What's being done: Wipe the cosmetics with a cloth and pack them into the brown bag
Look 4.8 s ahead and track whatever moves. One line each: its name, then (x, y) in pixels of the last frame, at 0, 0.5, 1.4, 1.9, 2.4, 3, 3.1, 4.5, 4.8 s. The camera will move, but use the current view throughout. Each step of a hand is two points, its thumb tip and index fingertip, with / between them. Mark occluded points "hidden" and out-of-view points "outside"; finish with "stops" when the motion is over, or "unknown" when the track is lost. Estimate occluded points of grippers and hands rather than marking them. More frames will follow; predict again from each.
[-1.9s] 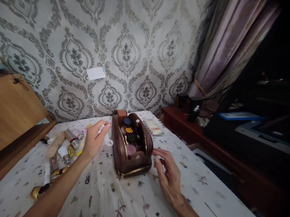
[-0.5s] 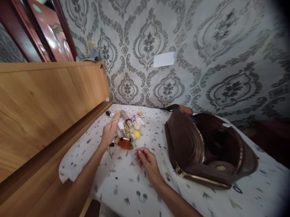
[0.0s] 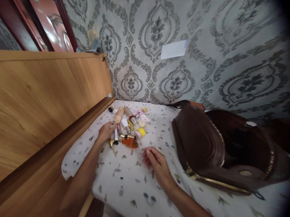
white cloth: hidden hidden (133, 144) (142, 149) (147, 154) (147, 147) (147, 146) (138, 139) (138, 139)
white tube with black cap: (116, 136) (116, 133) (142, 141) (146, 145) (146, 138) (153, 136) (154, 136) (147, 139) (150, 135)
left hand: (116, 125)/(115, 126) (114, 124)/(114, 125) (137, 127)/(134, 129) (146, 128)/(141, 134) (154, 144)/(151, 147) (154, 156)/(152, 136) (153, 155)/(151, 138) (144, 132)/(139, 124) unknown
right hand: (146, 148)/(143, 153) (146, 149)/(143, 154) (144, 153)/(141, 153) (144, 155)/(146, 158) (144, 155)/(149, 157) (153, 151)/(152, 153) (153, 150)/(153, 153) (151, 149)/(149, 152) (153, 148)/(155, 150)

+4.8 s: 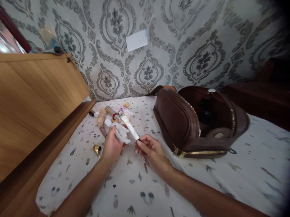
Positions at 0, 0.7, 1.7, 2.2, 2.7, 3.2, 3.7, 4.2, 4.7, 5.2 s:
white cloth: (121, 136) (122, 136) (124, 133) (120, 130) (115, 130) (112, 128) (124, 129) (126, 133) (121, 128) (128, 134)
white tube with black cap: (130, 128) (132, 136) (132, 138) (129, 136) (130, 136) (126, 137) (134, 136) (136, 137) (133, 133) (132, 128)
right hand: (136, 140)/(140, 142) (133, 145)/(140, 146) (137, 143)/(140, 142) (138, 140)/(140, 141) (141, 136)/(142, 138) (133, 144)/(134, 143) (137, 139)/(138, 139) (137, 139)/(138, 138) (139, 138)/(139, 137) (140, 137)/(138, 138)

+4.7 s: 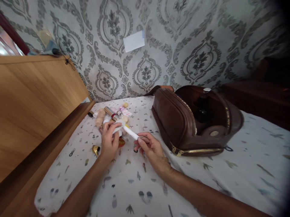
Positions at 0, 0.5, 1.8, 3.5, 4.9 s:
white cloth: (119, 128) (126, 133) (132, 144) (152, 104) (212, 98)
white tube with black cap: (131, 133) (130, 127) (149, 126) (179, 107) (222, 95)
left hand: (116, 131)/(122, 125) (126, 131)/(124, 124) (139, 146)/(136, 146) (168, 95)/(158, 92) (214, 101)/(210, 102)
right hand: (137, 137)/(137, 137) (137, 136)/(136, 137) (141, 135)/(137, 134) (138, 140)/(135, 137) (136, 142)/(133, 141)

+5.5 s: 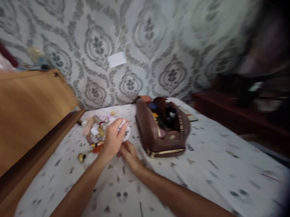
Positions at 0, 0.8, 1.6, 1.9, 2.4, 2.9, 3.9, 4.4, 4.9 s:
white cloth: (125, 130) (117, 143) hidden hidden hidden hidden (101, 149) (112, 153) (117, 147)
cream tube with metallic cap: (88, 127) (88, 127) (88, 127) (88, 127) (86, 126) (93, 127) (110, 129) (121, 138) (124, 131)
left hand: (126, 123)/(128, 127) (115, 141)/(121, 138) (93, 134)/(96, 136) (89, 137)/(91, 136) (91, 137)/(89, 136) unknown
right hand: (115, 144)/(116, 146) (113, 145)/(114, 147) (111, 146)/(112, 150) (111, 146)/(112, 151) (111, 147)/(112, 152) (111, 146)/(112, 152) (114, 145)/(113, 142) (117, 143)/(118, 146) (119, 141)/(121, 144)

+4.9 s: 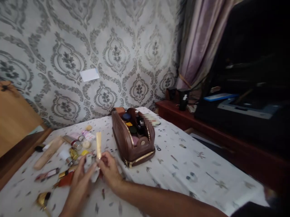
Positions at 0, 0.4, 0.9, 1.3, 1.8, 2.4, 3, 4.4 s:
white cloth: (92, 168) (89, 164) (91, 171) (87, 170) (81, 168) (70, 168) (65, 167) (70, 166)
cream tube with metallic cap: (99, 147) (96, 146) (89, 153) (85, 156) (82, 158) (78, 163) (77, 167) (82, 163)
left hand: (88, 167)/(85, 158) (92, 159)/(89, 150) (95, 163)/(95, 156) (88, 161)/(89, 158) (81, 159)/(82, 155) (71, 158)/(73, 155) (68, 157)/(71, 157) (75, 159)/(75, 157)
right hand: (93, 160)/(97, 163) (94, 162)/(96, 157) (94, 168)/(98, 168) (91, 171)/(94, 168) (91, 173)/(93, 170) (89, 172)/(92, 172) (88, 176)/(90, 175) (96, 170)/(96, 170)

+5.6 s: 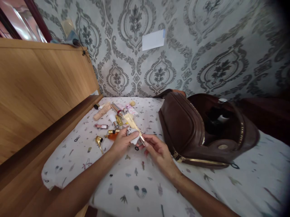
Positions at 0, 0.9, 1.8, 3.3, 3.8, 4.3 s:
cream tube with metallic cap: (134, 126) (135, 128) (137, 127) (149, 137) (139, 147) (140, 147)
left hand: (141, 131)/(139, 133) (142, 132)/(140, 133) (142, 132)/(141, 133) (140, 133)/(138, 137) (138, 127)/(137, 129) (137, 126)/(135, 130)
right hand: (143, 141)/(140, 137) (142, 145)/(142, 140) (144, 141)/(141, 140) (145, 141)/(145, 143) (137, 149)/(136, 151) (139, 150)/(135, 152)

